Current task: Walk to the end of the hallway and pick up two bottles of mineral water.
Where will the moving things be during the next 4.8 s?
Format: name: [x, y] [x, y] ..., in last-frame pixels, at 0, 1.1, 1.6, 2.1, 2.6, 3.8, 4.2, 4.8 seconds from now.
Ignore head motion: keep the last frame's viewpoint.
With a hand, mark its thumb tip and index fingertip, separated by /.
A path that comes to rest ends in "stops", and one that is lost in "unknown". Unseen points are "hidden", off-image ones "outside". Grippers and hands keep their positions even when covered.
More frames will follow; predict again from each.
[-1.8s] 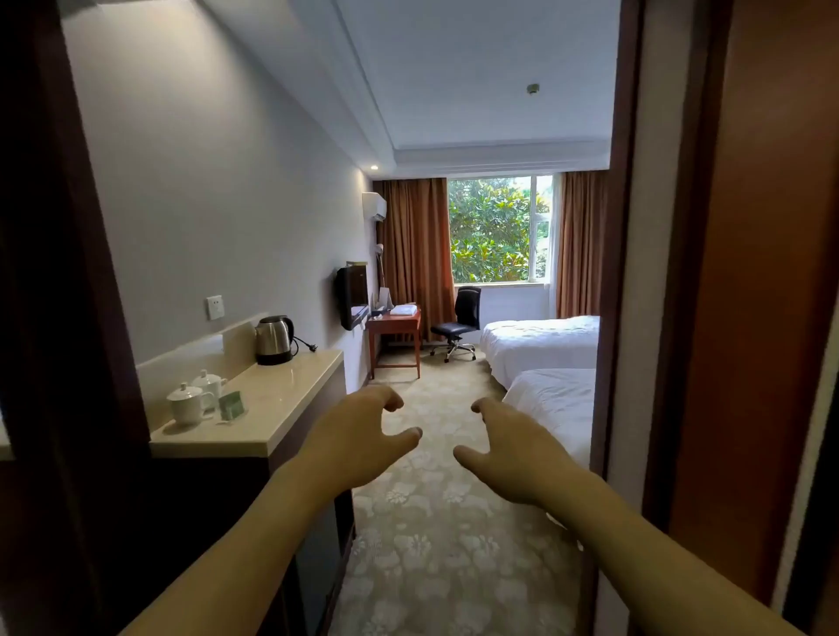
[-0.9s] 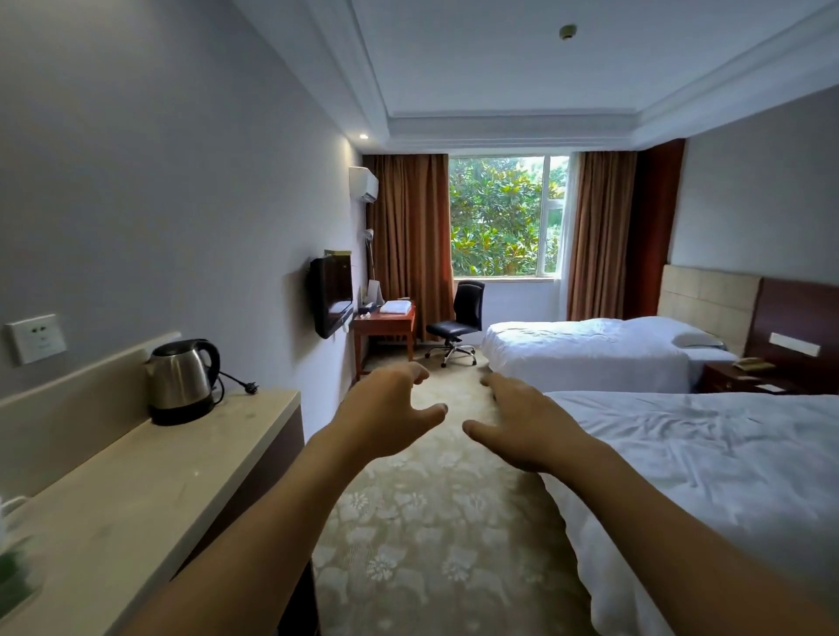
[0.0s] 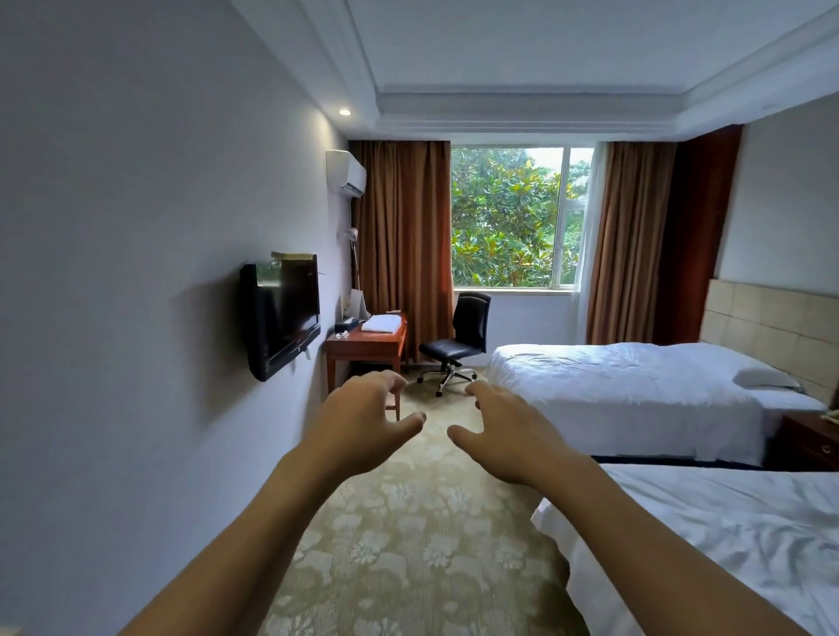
left hand: [428, 415]/[409, 378] [436, 292]/[429, 285] [426, 278]/[422, 274] [427, 273]/[424, 270] [388, 269]/[381, 266] [375, 296]/[376, 296] [377, 306]/[380, 305] [403, 349]/[408, 350]
right hand: [446, 424]/[463, 385] [441, 292]/[445, 284] [430, 280]/[433, 275] [432, 274]/[436, 271] [392, 272]/[390, 266] [361, 293]/[354, 291] [368, 301]/[360, 300] [402, 350]/[396, 354]

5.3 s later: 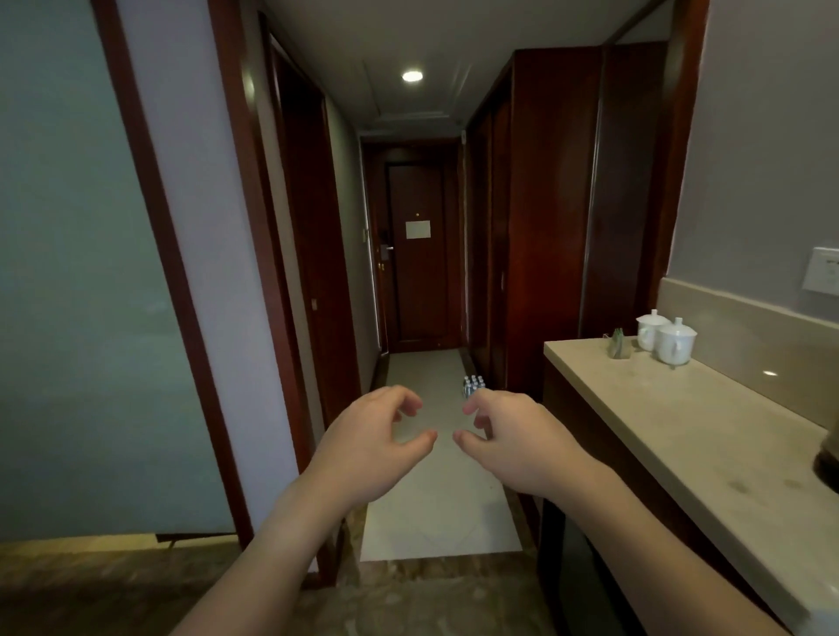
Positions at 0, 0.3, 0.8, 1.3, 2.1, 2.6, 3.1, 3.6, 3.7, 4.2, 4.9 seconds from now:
clear water bottle with white cap: hidden hidden hidden hidden hidden hidden [468, 383] [468, 383] [468, 383] [468, 388] [465, 253]
clear water bottle with white cap: hidden hidden hidden hidden hidden hidden [473, 389] [473, 389] [473, 389] [473, 387] [471, 253]
left hand: [441, 419]/[431, 395] [436, 330]/[429, 319] [420, 287]/[415, 282] [433, 271]/[431, 268] [427, 254]/[425, 251] [442, 252]/[441, 250] [458, 282]/[458, 281] [465, 364]/[466, 362] [467, 381]/[469, 377] [472, 387]/[470, 387] [469, 253]/[469, 247]
right hand: [449, 419]/[456, 394] [441, 335]/[447, 326] [428, 287]/[433, 279] [442, 270]/[447, 265] [431, 252]/[434, 249] [444, 250]/[448, 248] [459, 281]/[463, 281] [468, 366]/[475, 365] [466, 381]/[474, 378] [469, 386]/[474, 385] [470, 253]/[473, 247]

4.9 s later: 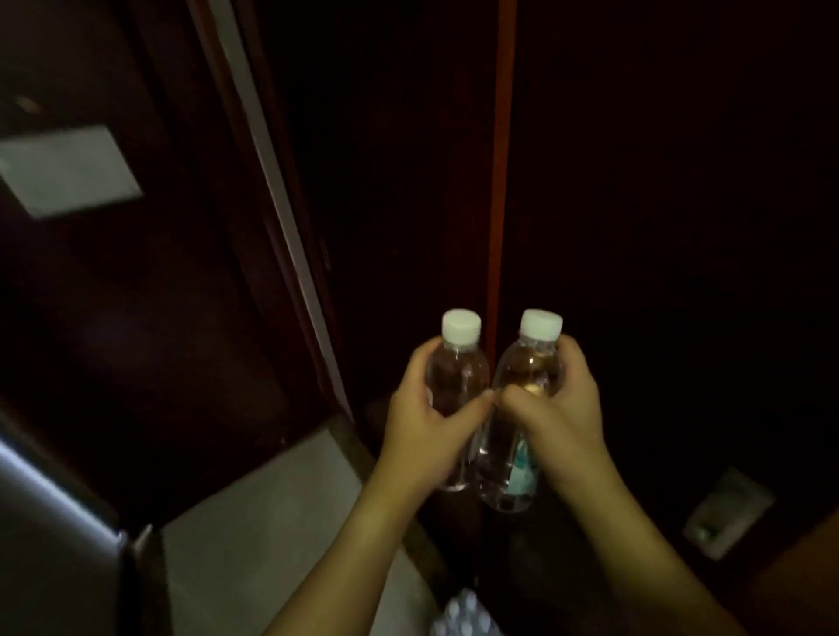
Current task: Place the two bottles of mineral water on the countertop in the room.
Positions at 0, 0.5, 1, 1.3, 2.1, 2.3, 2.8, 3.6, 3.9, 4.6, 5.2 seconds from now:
clear water bottle with white cap: [455, 400] [551, 261] hidden hidden hidden hidden hidden hidden hidden hidden hidden
clear water bottle with white cap: [522, 412] [680, 259] hidden hidden hidden hidden hidden hidden hidden hidden hidden
left hand: [488, 403]/[464, 348] [652, 224]/[607, 161] unknown
right hand: [499, 399]/[514, 351] [639, 213]/[705, 153] unknown

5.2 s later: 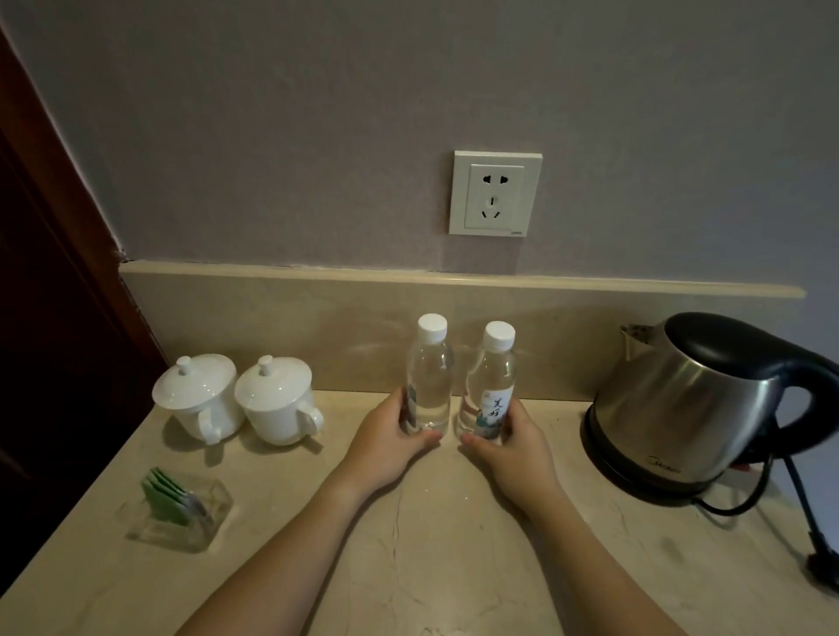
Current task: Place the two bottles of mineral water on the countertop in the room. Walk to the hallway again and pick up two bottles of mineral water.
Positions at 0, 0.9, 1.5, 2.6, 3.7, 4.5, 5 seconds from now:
left hand: [443, 435]/[430, 397] [454, 418]/[431, 383] [436, 399]/[405, 370] unknown
right hand: [461, 444]/[478, 401] [455, 420]/[481, 383] [514, 385]/[531, 357] unknown

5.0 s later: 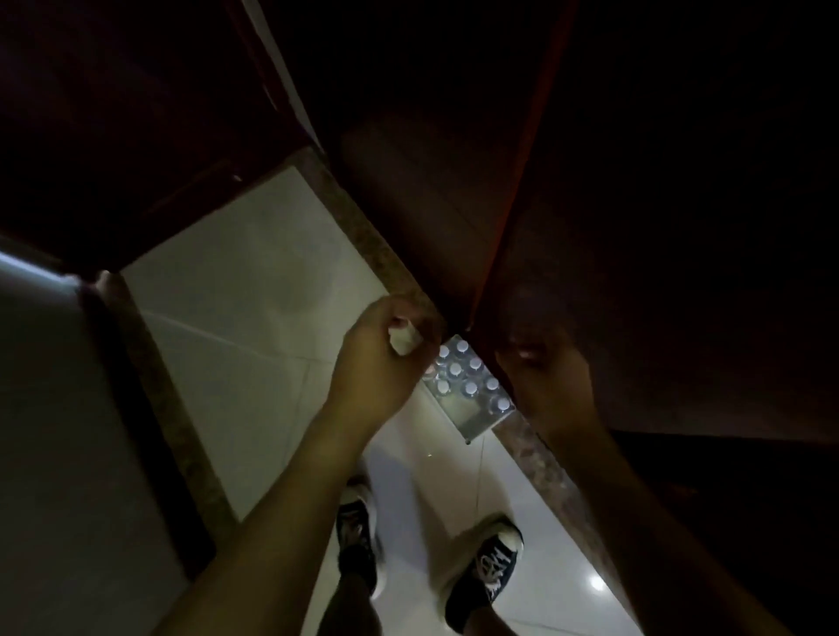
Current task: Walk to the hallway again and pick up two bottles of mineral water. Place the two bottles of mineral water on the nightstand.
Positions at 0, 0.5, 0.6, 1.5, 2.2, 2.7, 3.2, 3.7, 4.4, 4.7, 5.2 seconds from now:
clear water bottle with white cap: [444, 389] [444, 389] [444, 389] [430, 271] hidden hidden hidden hidden hidden hidden hidden
clear water bottle with white cap: [469, 391] [469, 391] [469, 391] [510, 267] hidden hidden hidden hidden hidden hidden hidden
left hand: [435, 341]/[427, 317] [454, 403]/[445, 376] [454, 401]/[446, 376] [461, 297]/[439, 233] unknown
right hand: [499, 347]/[508, 341] [451, 400]/[471, 373] [453, 397]/[470, 372] [482, 257]/[522, 218] unknown

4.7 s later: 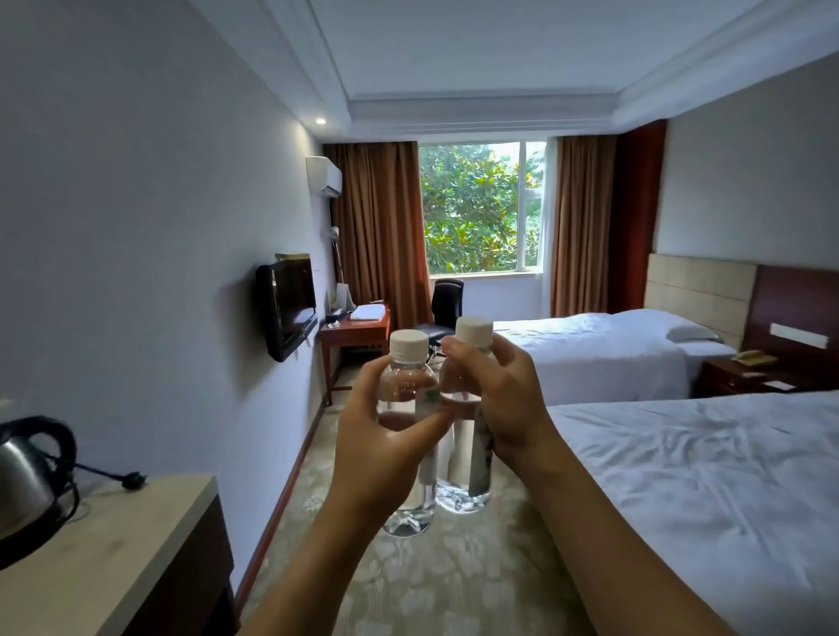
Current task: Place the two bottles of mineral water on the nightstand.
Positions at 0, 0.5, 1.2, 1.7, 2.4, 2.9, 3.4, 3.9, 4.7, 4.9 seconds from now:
clear water bottle with white cap: [408, 434] [386, 318] [431, 280] [421, 268] [444, 262] [497, 258] [545, 257] [589, 261] [676, 261] [701, 261]
clear water bottle with white cap: [467, 417] [413, 315] [450, 281] [433, 271] [453, 262] [505, 260] [547, 259] [595, 264] [686, 261] [709, 261]
left hand: [444, 403]/[418, 356] [404, 308]/[391, 287] [441, 274]/[434, 263] [429, 263]/[423, 256] [452, 257]/[448, 255] [502, 255]/[503, 251] [548, 256]/[551, 250] [593, 260]/[595, 255] [681, 261]/[682, 255] [705, 262]/[707, 256]
right hand: [440, 344]/[440, 342] [405, 293]/[403, 288] [443, 266]/[444, 265] [429, 261]/[428, 261] [451, 254]/[451, 254] [505, 253]/[505, 251] [552, 252]/[551, 251] [598, 257]/[601, 258] [689, 256]/[690, 256] [711, 255]/[714, 255]

